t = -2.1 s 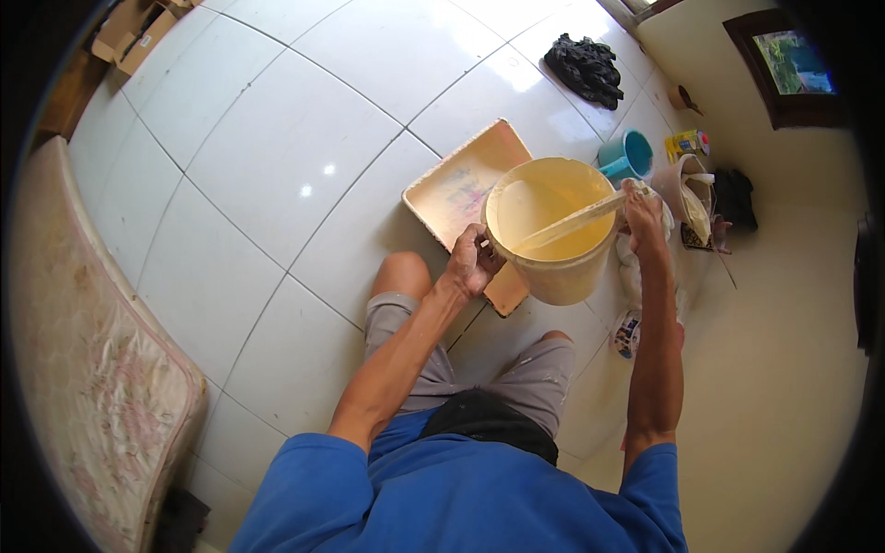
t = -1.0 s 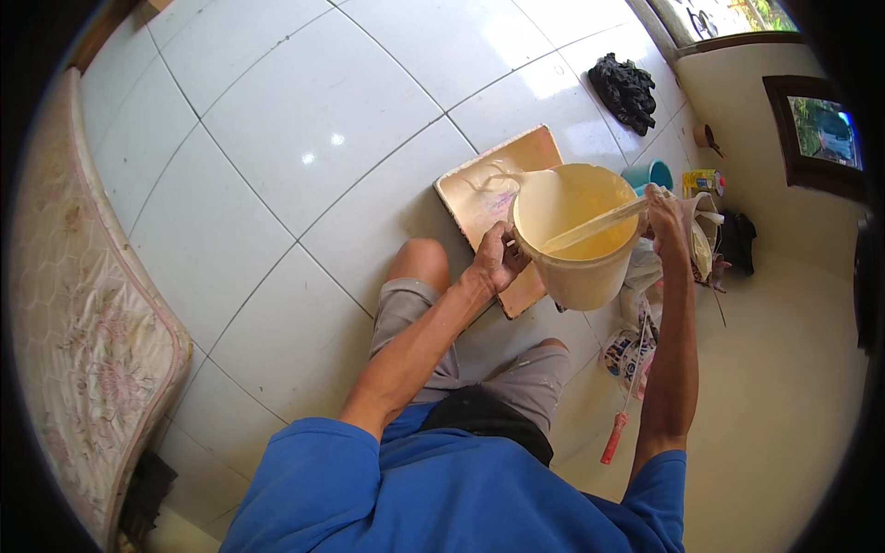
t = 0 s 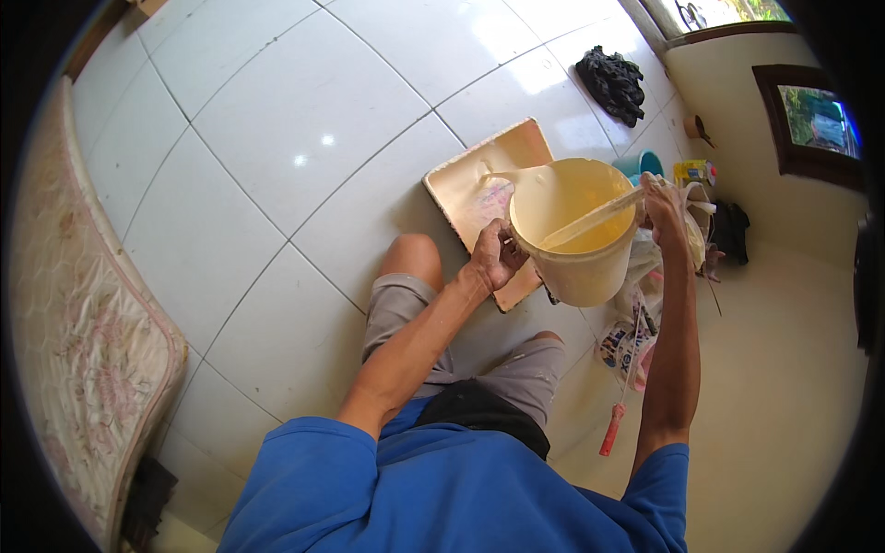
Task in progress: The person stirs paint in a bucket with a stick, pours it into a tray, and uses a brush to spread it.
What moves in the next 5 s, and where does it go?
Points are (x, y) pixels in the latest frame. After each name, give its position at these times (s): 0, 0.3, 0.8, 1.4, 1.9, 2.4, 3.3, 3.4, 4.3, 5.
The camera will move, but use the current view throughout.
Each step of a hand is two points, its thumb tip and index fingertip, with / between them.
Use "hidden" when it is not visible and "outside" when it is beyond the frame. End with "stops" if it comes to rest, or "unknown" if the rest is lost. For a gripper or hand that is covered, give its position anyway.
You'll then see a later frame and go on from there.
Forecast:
cream paint bucket: (574, 228) (576, 229) (576, 230) (578, 228) (580, 226) (578, 223) (618, 232) (619, 235) (625, 329) (613, 330)
wooden stirring stick: (592, 220) (594, 220) (593, 220) (597, 217) (599, 213) (598, 211) (628, 257) (629, 260) (621, 356) (609, 362)
left hand: (508, 223)/(521, 226) (511, 224)/(525, 225) (511, 224)/(525, 225) (512, 220)/(520, 227) (513, 217)/(523, 225) (515, 213)/(527, 216) (658, 245)/(664, 255) (666, 250)/(670, 260) (689, 329)/(683, 329) (597, 356)/(578, 354)
right hand: (642, 173)/(642, 187) (645, 172)/(644, 188) (643, 170)/(643, 187) (644, 165)/(644, 184) (644, 160)/(643, 179) (648, 162)/(644, 178) (717, 288)/(708, 286) (719, 294)/(709, 291) (679, 379)/(676, 378) (645, 418)/(643, 419)

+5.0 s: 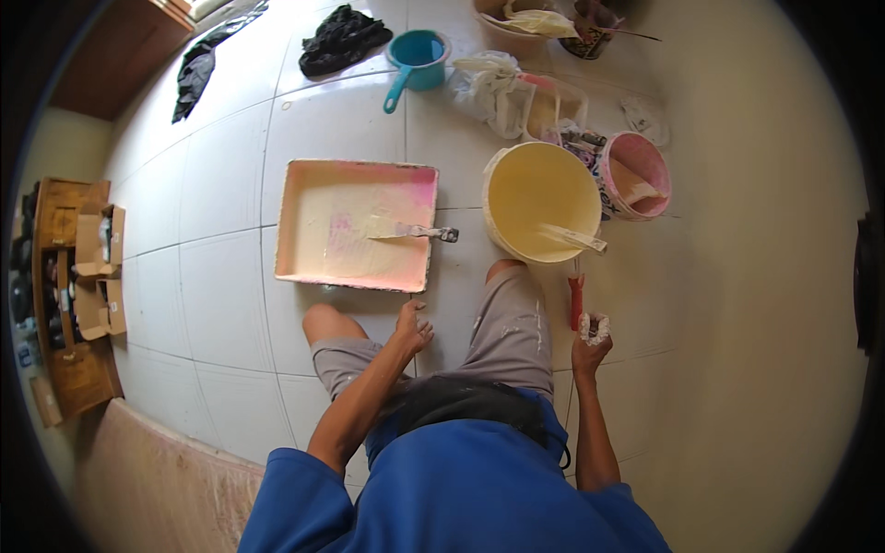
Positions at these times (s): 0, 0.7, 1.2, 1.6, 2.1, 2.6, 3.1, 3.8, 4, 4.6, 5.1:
pink-stained paint tray: (357, 225) (320, 229) (331, 259) (320, 281) (303, 277) (297, 276) stops
paint-covered putty knife: (415, 232) (399, 234) (406, 263) (386, 262) (360, 231) (352, 239) (347, 251) (345, 230) (363, 219) (340, 224) (338, 268)
left hand: (419, 303)/(420, 312) (358, 288)/(356, 286) (359, 329)/(354, 326) (348, 348)/(349, 343) (329, 342)/(326, 342) (321, 341)/(319, 340) stops
right hand: (583, 313)/(586, 315) (400, 250)/(409, 235) (403, 312)/(406, 298) (354, 306)/(357, 291) (309, 270)/(317, 260) (293, 274)/(299, 264) (289, 285)/(294, 274) (299, 269)/(302, 255) (295, 249)/(301, 245) (284, 262)/(291, 252) (286, 293)/(290, 282)

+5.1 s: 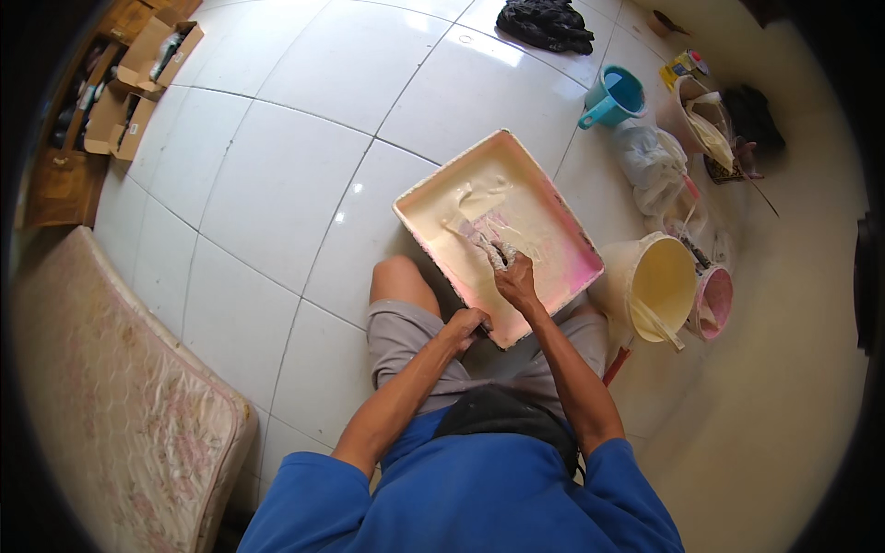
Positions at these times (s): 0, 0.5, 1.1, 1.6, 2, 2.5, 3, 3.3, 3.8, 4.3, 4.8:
paint-covered putty knife: (472, 234) (533, 242) (525, 230) (520, 262) (520, 312) (474, 269) (552, 278) (529, 231) (557, 228) (544, 266) (533, 219)
right hand: (495, 253)/(499, 241) (554, 277)/(561, 266) (550, 257)/(553, 253) (545, 288)/(547, 282) (548, 333)/(548, 326) (497, 288)/(500, 281) (574, 305)/(575, 301) (553, 256)/(558, 256) (581, 254)/(592, 254) (570, 289)/(572, 284) (554, 241)/(557, 238)

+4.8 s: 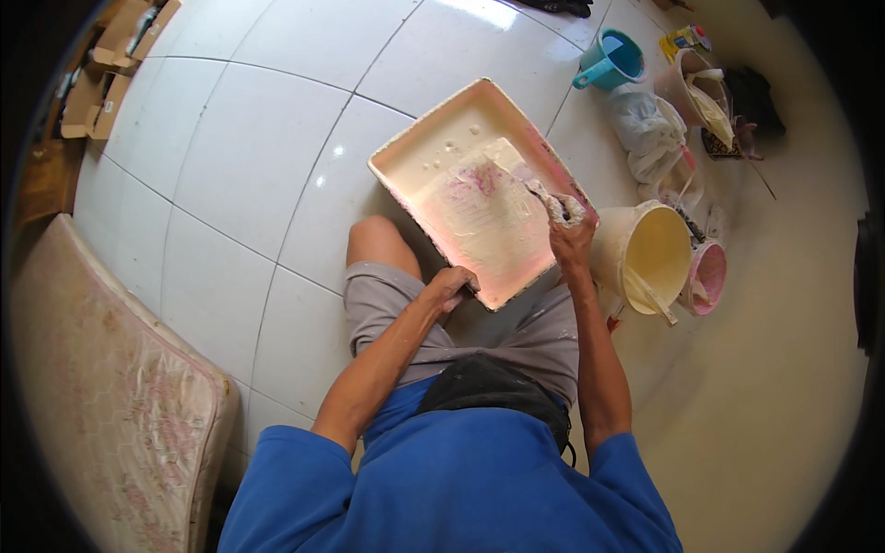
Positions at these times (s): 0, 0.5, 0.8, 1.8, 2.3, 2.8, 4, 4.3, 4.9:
pink-stained paint tray: (483, 192) (481, 188) (479, 187) (477, 185) (479, 183) (482, 182) (488, 180) (488, 178) (524, 178)
paint-covered putty knife: (526, 174) (527, 158) (495, 158) (452, 176) (466, 163) (507, 145) (451, 166) (438, 174) (498, 159)
left hand: (476, 283)/(476, 280) (474, 278)/(473, 276) (472, 279)/(473, 276) (471, 277)/(473, 275) (473, 277)/(474, 275) (473, 274)/(474, 274) (481, 274)/(481, 273) (482, 268)/(483, 268) (514, 269)/(517, 269)
right hand: (550, 199)/(552, 197) (539, 190)/(542, 184) (505, 179)/(509, 171) (471, 183)/(475, 175) (485, 173)/(490, 168) (515, 162)/(520, 160) (473, 186)/(474, 180) (473, 188)/(474, 179) (558, 184)/(557, 174)

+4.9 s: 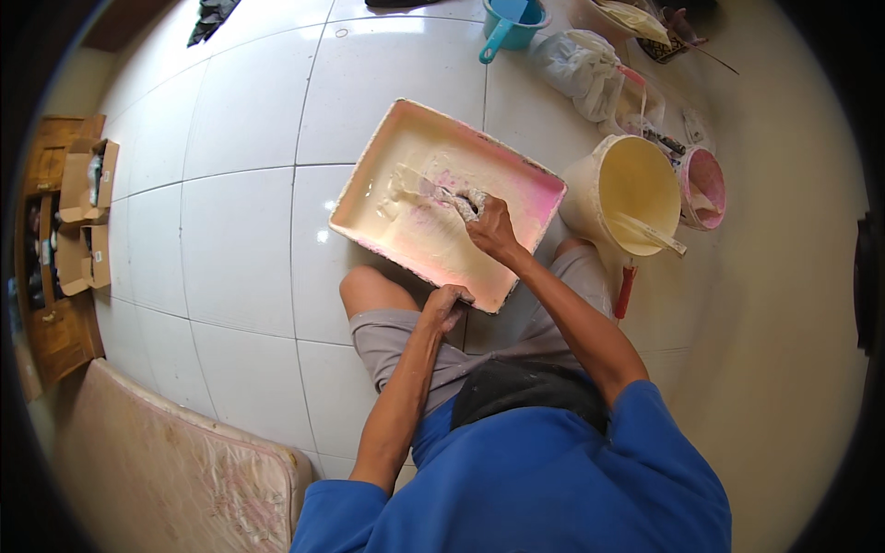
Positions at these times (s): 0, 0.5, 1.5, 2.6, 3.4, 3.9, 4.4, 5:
pink-stained paint tray: (445, 205) (470, 202) (439, 208) (479, 200) (529, 206) (554, 208) (546, 204) (497, 171)
paint-covered putty knife: (429, 188) (458, 180) (416, 154) (533, 200) (458, 162) stops
left hand: (469, 294)/(471, 294) (488, 294)/(490, 290) (462, 302)/(464, 299) (501, 293)/(503, 285) (544, 297)/(545, 287) (566, 301)/(567, 287) (560, 300)/(560, 290) (528, 266)/(526, 255)
right hand: (465, 204)/(463, 193) (481, 215)/(481, 198) (442, 170)/(444, 166) (565, 236)/(574, 220) (690, 265)/(680, 262) (702, 280)/(695, 273) (697, 313)/(691, 309) (673, 315)/(671, 312)

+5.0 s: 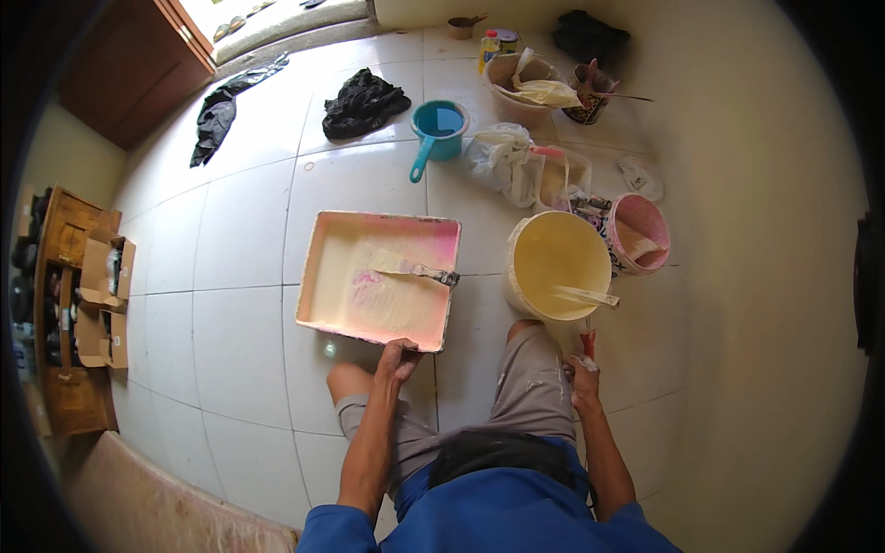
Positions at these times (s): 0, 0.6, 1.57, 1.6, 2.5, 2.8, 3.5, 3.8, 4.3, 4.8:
pink-stained paint tray: (378, 279) (375, 272) (369, 259) (369, 259) (352, 282) (355, 282) (375, 292) (377, 293) (389, 278) (395, 281)
white plastic bag: (502, 159) (502, 159) (496, 149) (494, 150) (456, 237) (458, 300) (469, 317) (482, 304) stops
left hand: (415, 343)/(413, 335) (415, 333)/(420, 317) (393, 290)/(392, 285) (391, 288)/(389, 284) (356, 338)/(362, 329) (360, 339)/(357, 337) (381, 356)/(379, 358) (391, 353)/(391, 351) (414, 336)/(415, 336) (457, 368)/(465, 373)
right hand: (570, 356)/(571, 353) (564, 324)/(561, 319) (467, 152)/(482, 145) (468, 149)/(482, 143) (418, 271)/(426, 265) (434, 334)/(438, 321) (426, 334)/(432, 312) (417, 335)/(422, 330) (437, 313)/(444, 318) (638, 292)/(631, 294)

